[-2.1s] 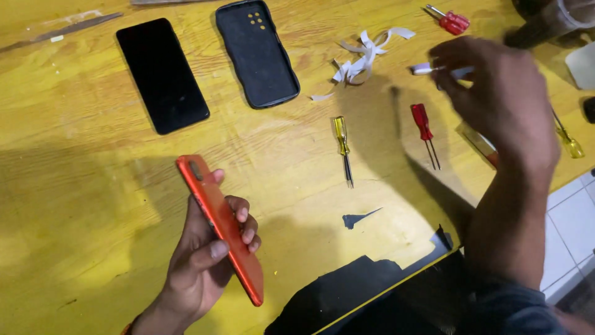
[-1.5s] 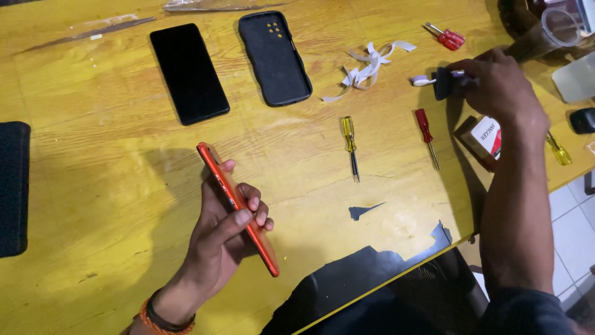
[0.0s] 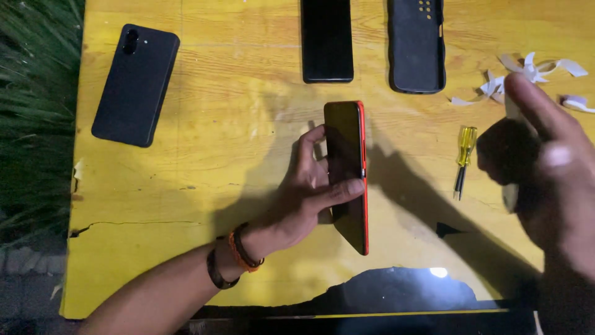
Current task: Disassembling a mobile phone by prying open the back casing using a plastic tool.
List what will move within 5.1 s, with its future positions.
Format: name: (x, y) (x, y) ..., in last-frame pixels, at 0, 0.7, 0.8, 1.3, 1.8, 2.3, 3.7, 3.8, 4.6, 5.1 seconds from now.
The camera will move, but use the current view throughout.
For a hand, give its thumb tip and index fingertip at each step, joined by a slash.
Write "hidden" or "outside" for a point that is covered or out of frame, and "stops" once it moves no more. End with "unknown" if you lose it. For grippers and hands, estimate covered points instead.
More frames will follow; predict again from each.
red-orange smartphone: (348, 177) (352, 177) (353, 177) (348, 178) (351, 178) (348, 176) (348, 176) (346, 175) (329, 139) (355, 141)
black plastic pry tool: (511, 154) (421, 188) (420, 188) (422, 183) (417, 183) (421, 183) (410, 190) (406, 192) (413, 178) (462, 172)
left hand: (357, 188)/(338, 133) (365, 194)/(334, 141) (368, 193)/(338, 141) (368, 189)/(333, 140) (373, 192)/(336, 140) (370, 188)/(334, 142) (371, 189)/(332, 145) (369, 189)/(329, 145) (329, 147)/(294, 100) (365, 183)/(381, 161)
right hand: (553, 147)/(517, 85) (411, 205)/(409, 183) (408, 201)/(408, 185) (409, 196)/(405, 176) (404, 195)/(401, 200) (410, 196)/(403, 197) (400, 194)/(396, 188) (400, 198)/(398, 189) (376, 187)/(392, 170) (423, 183)/(445, 153)

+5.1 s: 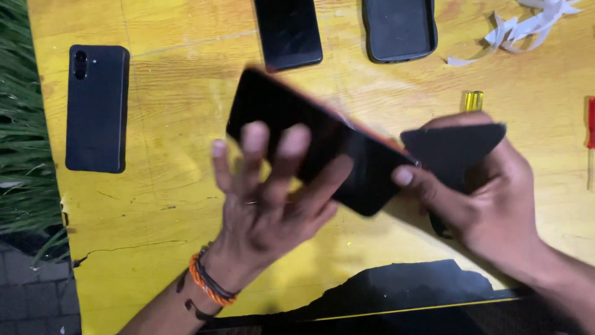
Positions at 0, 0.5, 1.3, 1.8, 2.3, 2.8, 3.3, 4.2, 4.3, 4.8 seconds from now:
red-orange smartphone: (319, 140) (307, 190) (303, 189) (333, 178) (302, 173) (299, 158) (372, 146) (285, 187) (299, 188) (317, 188)
black plastic pry tool: (451, 160) (421, 177) (411, 200) (432, 163) (413, 173) (392, 206) (467, 145) (425, 187) (414, 190) (408, 191)
left hand: (341, 183)/(346, 162) (361, 232)/(346, 150) (364, 252)/(340, 139) (358, 208)/(333, 126) (307, 160)/(303, 144) (295, 155)/(274, 106) (336, 207)/(321, 151) (300, 194)/(245, 85) (322, 211)/(259, 91) (352, 214)/(288, 102)
right hand: (403, 178)/(428, 139) (395, 182)/(377, 189) (387, 209)/(361, 217) (383, 179)/(387, 152) (390, 175)/(370, 172) (363, 217)/(341, 210) (423, 130)/(437, 101) (404, 187)/(399, 179) (391, 191)/(380, 193) (380, 201)/(367, 189)

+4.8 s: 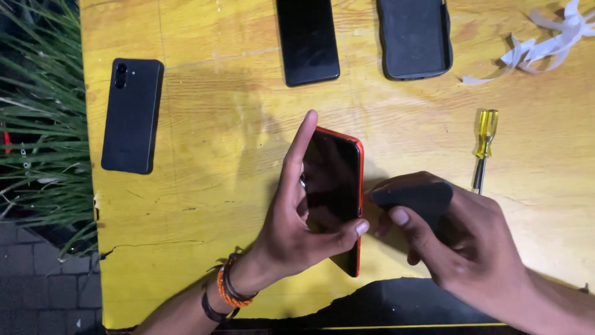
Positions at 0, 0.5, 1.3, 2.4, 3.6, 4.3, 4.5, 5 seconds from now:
black plastic pry tool: (423, 203) (408, 207) (397, 209) (403, 214) (395, 221) (393, 223) (401, 216) (429, 210)
left hand: (367, 222)/(311, 115) (370, 223)/(299, 117) (368, 218)/(300, 134) (380, 207)/(305, 157) (372, 210)/(304, 156) (365, 212)/(307, 158) (372, 211)/(308, 162) (390, 217)/(326, 157)
right hand: (395, 211)/(383, 199) (385, 218)/(371, 209) (380, 215)/(386, 205) (381, 210)/(400, 219) (376, 218)/(388, 215) (374, 216)/(388, 208) (378, 211)/(391, 212) (393, 202)/(413, 209)

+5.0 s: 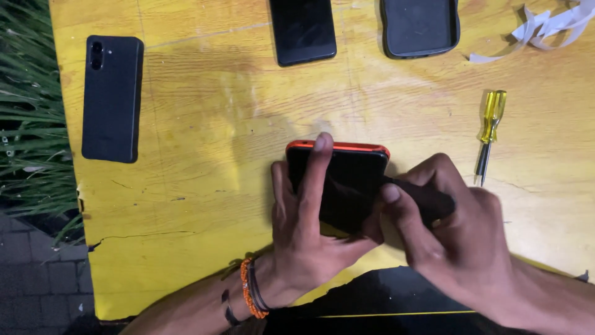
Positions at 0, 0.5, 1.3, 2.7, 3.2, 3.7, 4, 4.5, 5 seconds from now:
red-orange smartphone: (337, 188) (377, 210) (377, 207) (365, 211) (323, 182) (347, 156) (354, 126) (282, 153) (277, 150)
black plastic pry tool: (428, 200) (472, 189) (453, 197) (451, 182) (447, 156) (452, 151) (483, 168) (399, 214) (401, 222)
left hand: (387, 208)/(318, 144) (399, 229)/(390, 185) (387, 223)/(377, 151) (388, 233)/(390, 173) (359, 201)/(368, 150) (330, 190)/(286, 146) (306, 172)/(281, 133) (278, 146)/(268, 140) (280, 149)/(265, 127)
right hand: (390, 191)/(411, 199) (434, 171)/(451, 187) (422, 209)/(443, 216) (409, 184)/(430, 201) (404, 161)/(413, 164) (397, 154)/(403, 128) (428, 162)/(451, 131) (368, 212)/(355, 200) (373, 212)/(385, 210)

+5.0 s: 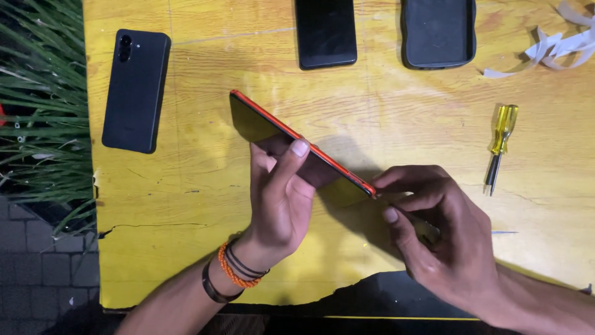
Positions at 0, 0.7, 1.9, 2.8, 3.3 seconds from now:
red-orange smartphone: (299, 147) (294, 144) (334, 170) (357, 187) (361, 188)
black plastic pry tool: (416, 221) (420, 217) (402, 190) (424, 192) (425, 189)
left hand: (303, 146)/(289, 124) (304, 156)/(267, 109) (366, 190)/(286, 106) (387, 229)/(309, 124) (386, 229)/(317, 121)
right hand: (390, 211)/(401, 210) (394, 206)/(405, 205) (389, 195)/(391, 185) (418, 183)/(419, 188) (418, 170)/(423, 182)

